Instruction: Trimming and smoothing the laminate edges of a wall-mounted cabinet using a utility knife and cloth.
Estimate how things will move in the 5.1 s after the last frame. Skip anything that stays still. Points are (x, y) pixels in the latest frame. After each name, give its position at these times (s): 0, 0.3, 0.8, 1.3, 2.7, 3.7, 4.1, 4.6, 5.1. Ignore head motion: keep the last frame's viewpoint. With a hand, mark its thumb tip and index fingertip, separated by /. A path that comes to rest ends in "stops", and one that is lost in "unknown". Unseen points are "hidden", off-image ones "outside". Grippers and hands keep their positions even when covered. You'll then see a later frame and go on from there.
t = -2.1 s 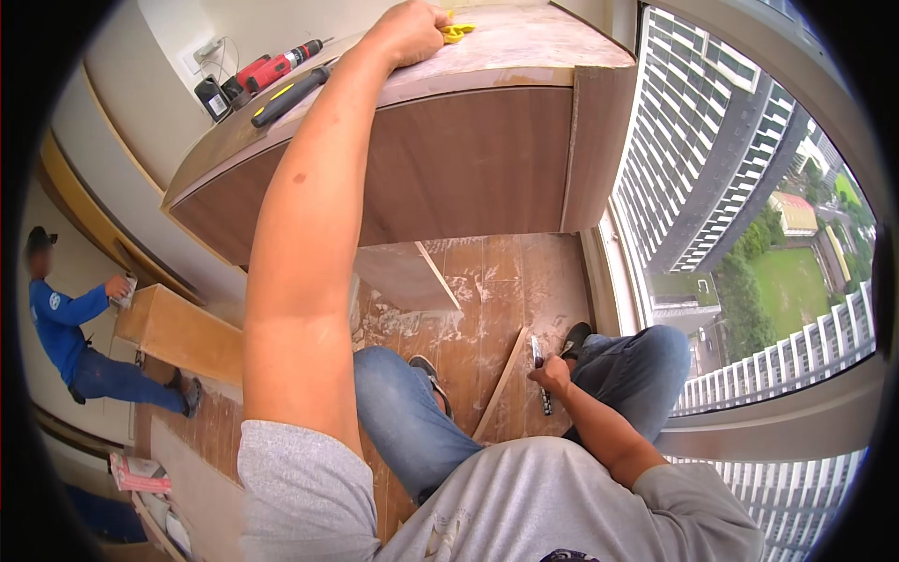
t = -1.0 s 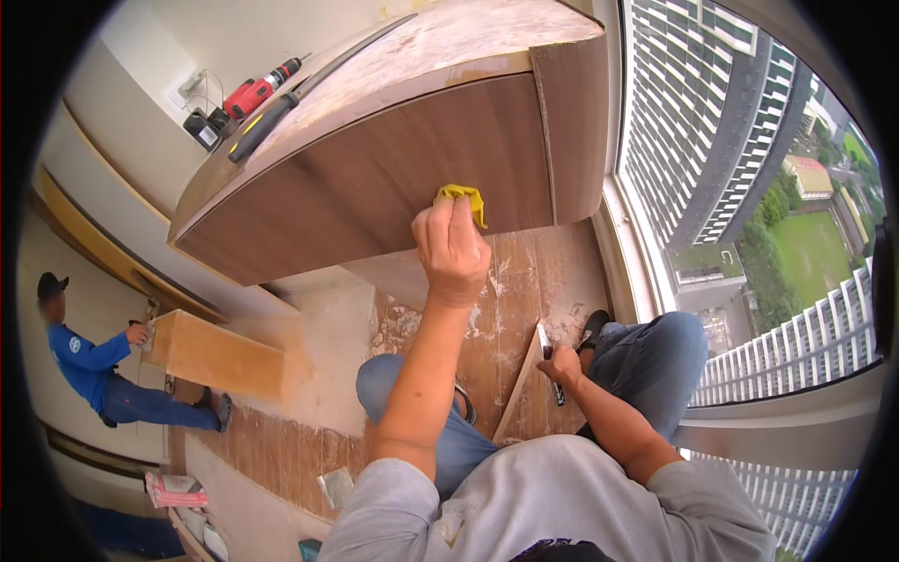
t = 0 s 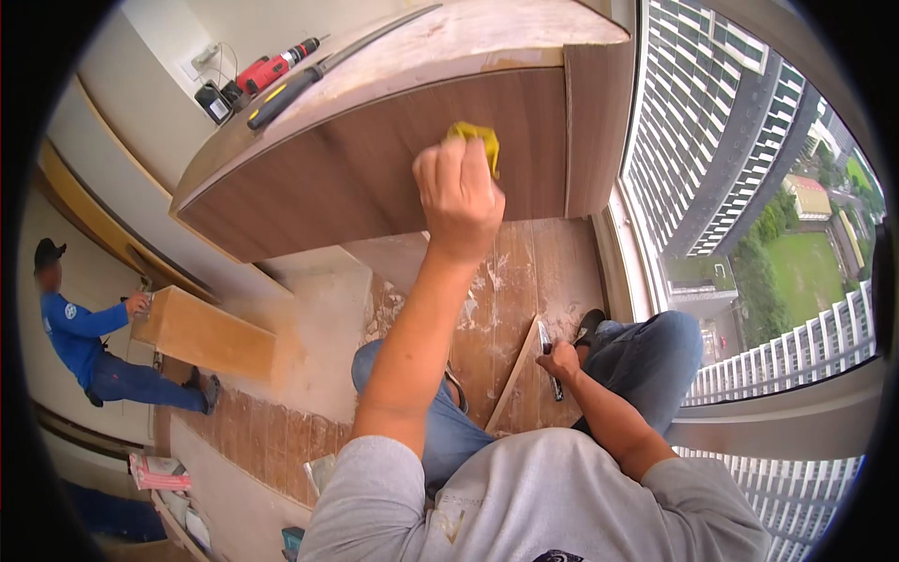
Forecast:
yellow cloth: (478, 142) (424, 113) (429, 105) (555, 168) (510, 101) (502, 130) (485, 248) (273, 190) (299, 209)
utility knife: (549, 357) (550, 359) (548, 357) (549, 356) (548, 358) (549, 362) (555, 361) (571, 374) (575, 373)
left hand: (475, 152)/(481, 136) (421, 125)/(423, 106) (429, 112)/(431, 94) (549, 178)/(562, 160) (496, 109)/(507, 86) (490, 135)/(499, 119) (486, 254)/(491, 242) (276, 192)/(269, 189) (296, 209)/(293, 205)
right hand: (537, 355)/(552, 347) (537, 359)/(552, 350) (536, 355)/(552, 348) (537, 350)/(551, 344) (539, 351)/(550, 344) (537, 351)/(547, 344) (542, 353)/(555, 346) (556, 363)/(568, 352) (556, 364)/(570, 356)

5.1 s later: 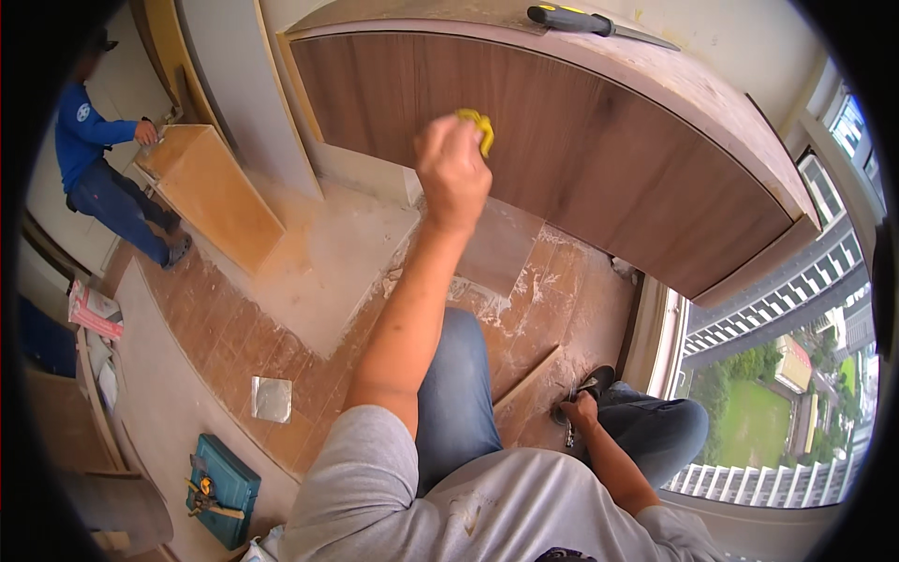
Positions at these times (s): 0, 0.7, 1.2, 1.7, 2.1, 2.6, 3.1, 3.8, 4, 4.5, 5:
yellow cloth: (476, 128) (323, 54) (325, 43) (339, 35) (497, 141) (486, 179) (421, 169) (647, 225) (673, 225) (670, 243) (677, 232)
utility knife: (572, 414) (570, 416) (566, 414) (564, 414) (568, 416) (567, 418) (562, 412) (559, 398) (559, 394) (556, 392) (556, 387)
left hand: (471, 125)/(473, 119) (313, 59)/(313, 51) (320, 45)/(321, 44) (334, 31)/(329, 28) (489, 141)/(493, 142) (479, 172)/(473, 169) (414, 171)/(414, 169) (643, 233)/(661, 230) (668, 236)/(686, 231) (664, 247)/(685, 245) (674, 234)/(690, 232)
right hand: (560, 399)/(573, 397) (557, 401)/(571, 398) (552, 398)/(566, 395) (556, 396)/(569, 394) (554, 398)/(569, 394) (555, 399)/(568, 395) (552, 395)/(565, 391) (553, 391)/(564, 387) stops

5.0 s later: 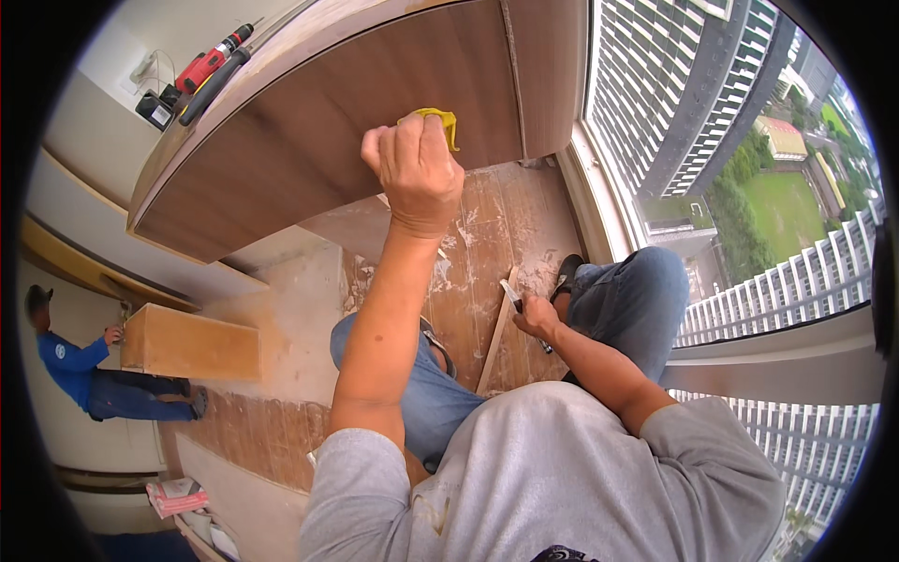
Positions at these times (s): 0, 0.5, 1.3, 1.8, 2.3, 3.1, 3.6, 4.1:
yellow cloth: (438, 124) (470, 159) (454, 131) outside outside outside outside hidden
utility knife: (523, 311) (520, 309) (511, 304) (509, 298) (518, 286) (549, 211) (531, 177) (533, 169)
left hand: (433, 130)/(438, 116) (469, 166)/(479, 150) (440, 139)/(450, 119) (323, 24)/(300, 4) (470, 235)/(458, 228) (559, 260)/(542, 215) (554, 204)/(532, 183) (553, 192)/(526, 164)
right hand: (516, 313)/(525, 302) (514, 310)/(524, 301) (511, 308)/(519, 298) (513, 304)/(516, 296) (516, 291)/(521, 290) (543, 204)/(540, 198) (524, 173)/(536, 186) (523, 166)/(533, 179)

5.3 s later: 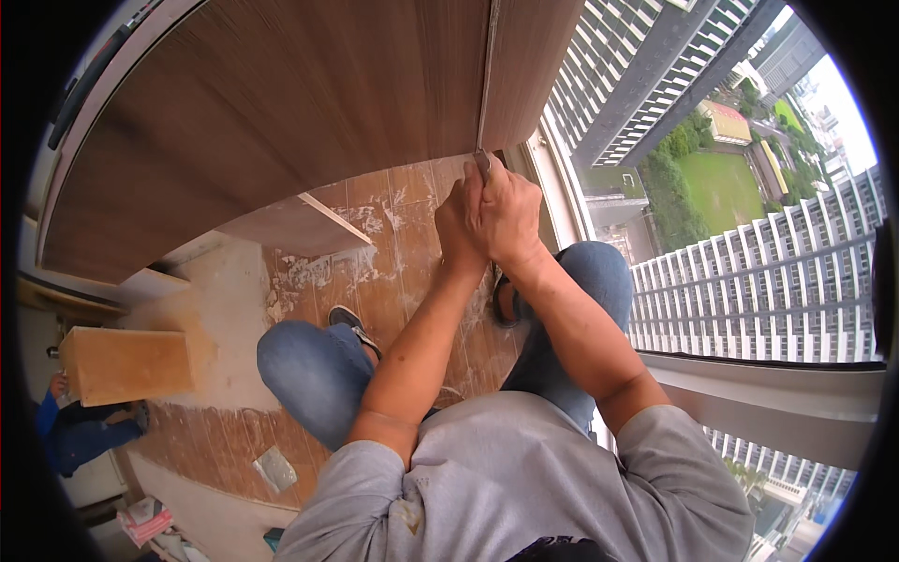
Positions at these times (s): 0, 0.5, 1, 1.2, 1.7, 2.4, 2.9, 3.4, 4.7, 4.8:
utility knife: (483, 167) (490, 166) (479, 175) (482, 197) (482, 171) (489, 167) (481, 168) (467, 205) (442, 34) (458, 26)
left hand: (499, 186)/(486, 184) (491, 176)/(485, 192) (493, 192)/(480, 181) (496, 214)/(481, 205) (493, 185)/(479, 187) (496, 183)/(485, 185) (499, 185)/(484, 182) (485, 206)/(474, 202) (469, 65)/(450, 61) (485, 47)/(466, 67)
right hand: (470, 164)/(477, 166) (474, 164)/(480, 173) (465, 176)/(477, 186) (471, 200)/(478, 202) (468, 167)/(476, 175) (469, 165)/(478, 173) (468, 167)/(479, 175) (460, 202)/(466, 189) (521, 24)/(547, 27) (517, 19)/(546, 27)

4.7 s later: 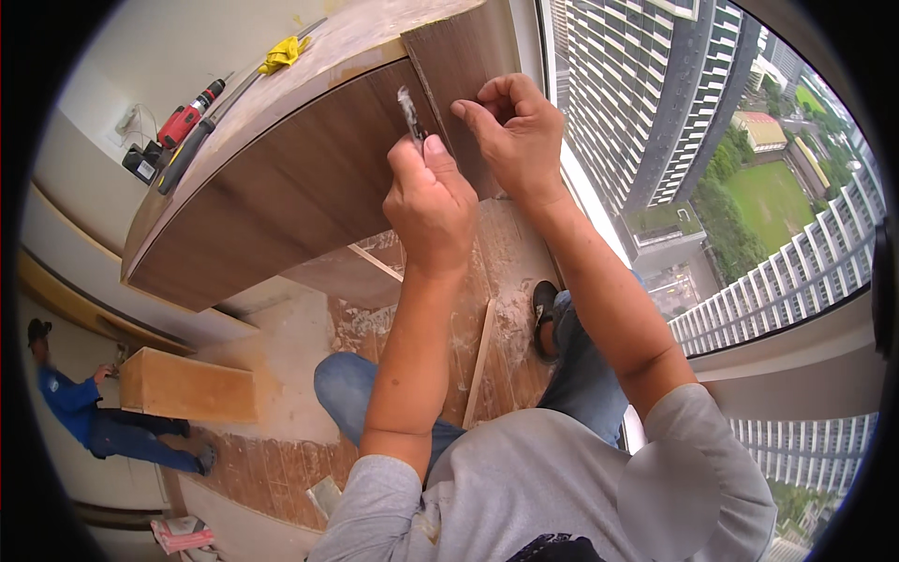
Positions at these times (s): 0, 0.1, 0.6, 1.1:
utility knife: (413, 124) (421, 116) (422, 108) (422, 90)
left hand: (433, 141)/(423, 139) (439, 126)/(435, 141) (443, 117)/(435, 136) (473, 122)/(427, 103)
right hand: (463, 101)/(483, 97) (461, 98)/(485, 96) (446, 94)/(489, 106) (421, 98)/(433, 89)

